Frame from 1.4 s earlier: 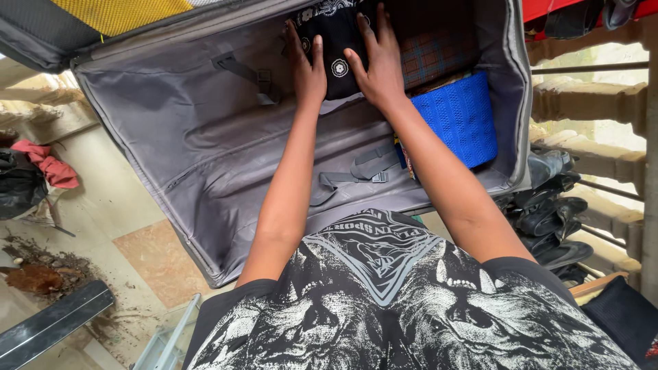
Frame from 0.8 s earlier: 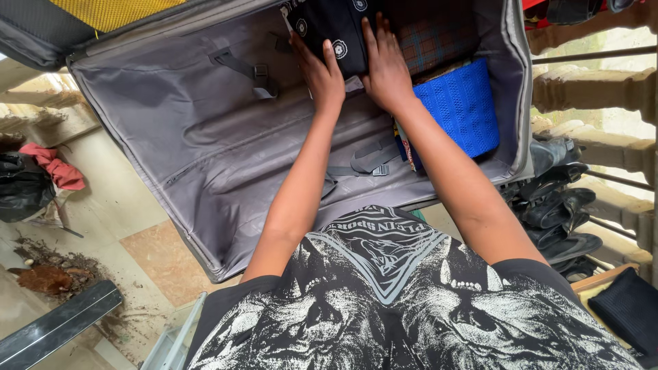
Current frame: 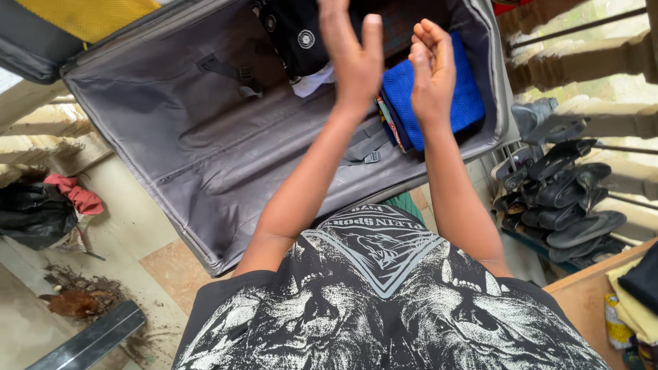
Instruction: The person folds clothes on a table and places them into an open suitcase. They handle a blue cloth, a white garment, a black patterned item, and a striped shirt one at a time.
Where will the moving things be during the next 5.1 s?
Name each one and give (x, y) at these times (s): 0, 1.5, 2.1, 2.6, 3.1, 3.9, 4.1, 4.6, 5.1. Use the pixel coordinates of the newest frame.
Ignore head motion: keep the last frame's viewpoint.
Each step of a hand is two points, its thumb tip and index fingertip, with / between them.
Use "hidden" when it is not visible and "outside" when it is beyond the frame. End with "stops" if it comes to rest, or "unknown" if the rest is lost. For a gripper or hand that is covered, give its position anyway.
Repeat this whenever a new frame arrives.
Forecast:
left hand: (375, 20)/outside outside outside outside outside outside outside outside outside
right hand: (420, 43)/(425, 20) outside outside outside outside outside outside outside outside

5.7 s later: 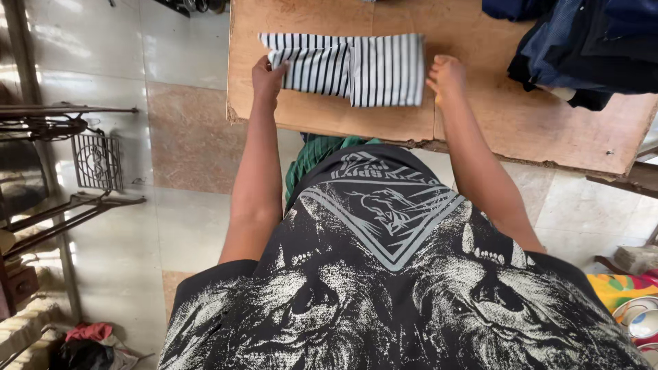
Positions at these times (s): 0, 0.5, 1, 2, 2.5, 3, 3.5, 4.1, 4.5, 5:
black and white striped shirt: (344, 70) (345, 66) (381, 66) (393, 35) (394, 70) (388, 78) (384, 78) (382, 72) (381, 77) (384, 61)
left hand: (287, 65)/(279, 57) (329, 114)/(331, 77) (328, 99)/(326, 64) (330, 52)/(335, 45) (303, 118)/(308, 107) (295, 110)/(279, 105) (329, 90)/(310, 69) (347, 89)/(336, 57) (323, 133)/(325, 105) (313, 100)/(313, 98)
right hand: (435, 55)/(432, 61) (355, 98)/(374, 65) (504, 84)/(510, 80) (452, 45)/(450, 39) (463, 132)/(461, 124) (433, 119)/(456, 94) (409, 102)/(427, 73) (452, 81)/(479, 60) (432, 146)/(439, 130) (466, 102)/(467, 99)

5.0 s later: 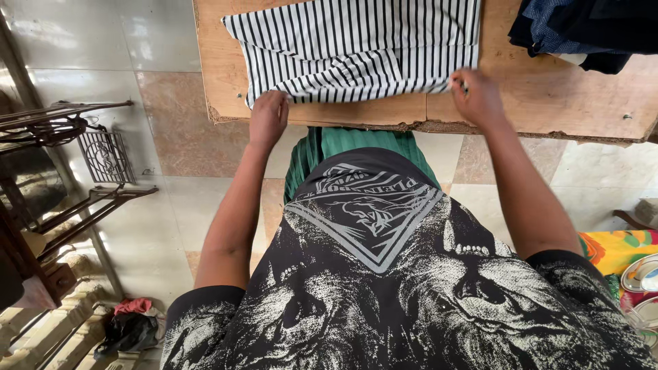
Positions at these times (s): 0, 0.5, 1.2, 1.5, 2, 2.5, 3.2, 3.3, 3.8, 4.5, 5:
black and white striped shirt: (358, 49) (355, 33) (359, 18) (357, 12) (354, 10) (356, 26) (361, 39) (369, 40) (333, 42) (328, 50) (340, 57)
left hand: (285, 101)/(285, 98) (273, 15)/(270, 17) (268, 3)/(267, 6) (266, 2)/(265, 6) outside (320, 40)/(298, 10) (374, 64)/(370, 28) (379, 70)/(375, 35) (352, 31)/(365, 34) (335, 67)/(333, 47) (315, 66)/(314, 55)

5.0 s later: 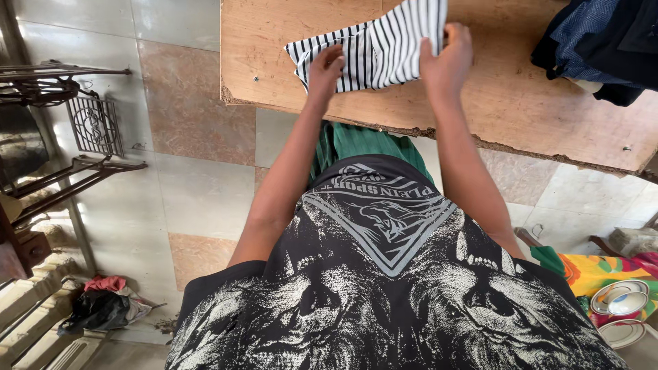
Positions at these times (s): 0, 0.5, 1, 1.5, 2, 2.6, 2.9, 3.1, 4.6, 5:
black and white striped shirt: (370, 53) (320, 65) (315, 65) (305, 29) (317, 45) (269, 96) (171, 171) (134, 196) outside outside
left hand: (342, 59)/(340, 48) (298, 58)/(300, 58) (332, 81)/(298, 53) (322, 57)/(288, 28) (303, 58)/(284, 56) (260, 98)/(266, 93) (166, 180)/(176, 165) (130, 208)/(139, 191) outside outside
right hand: (427, 40)/(443, 31) (334, 90)/(340, 60) (343, 88)/(332, 52) (326, 72)/(326, 35) (345, 49)/(360, 47) (290, 77)/(284, 74) (183, 142)/(179, 141) (140, 168)/(141, 165) outside outside

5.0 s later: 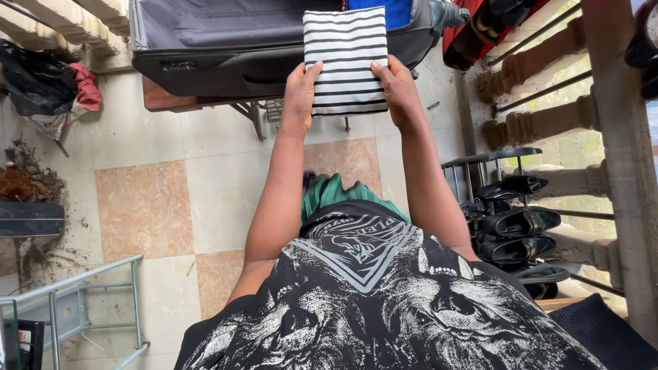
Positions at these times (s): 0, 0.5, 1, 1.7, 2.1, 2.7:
black and white striped shirt: (347, 62) outside outside outside outside outside
left hand: (319, 63)/(326, 63) outside outside outside outside outside
right hand: (374, 64)/(367, 62) outside outside outside outside outside

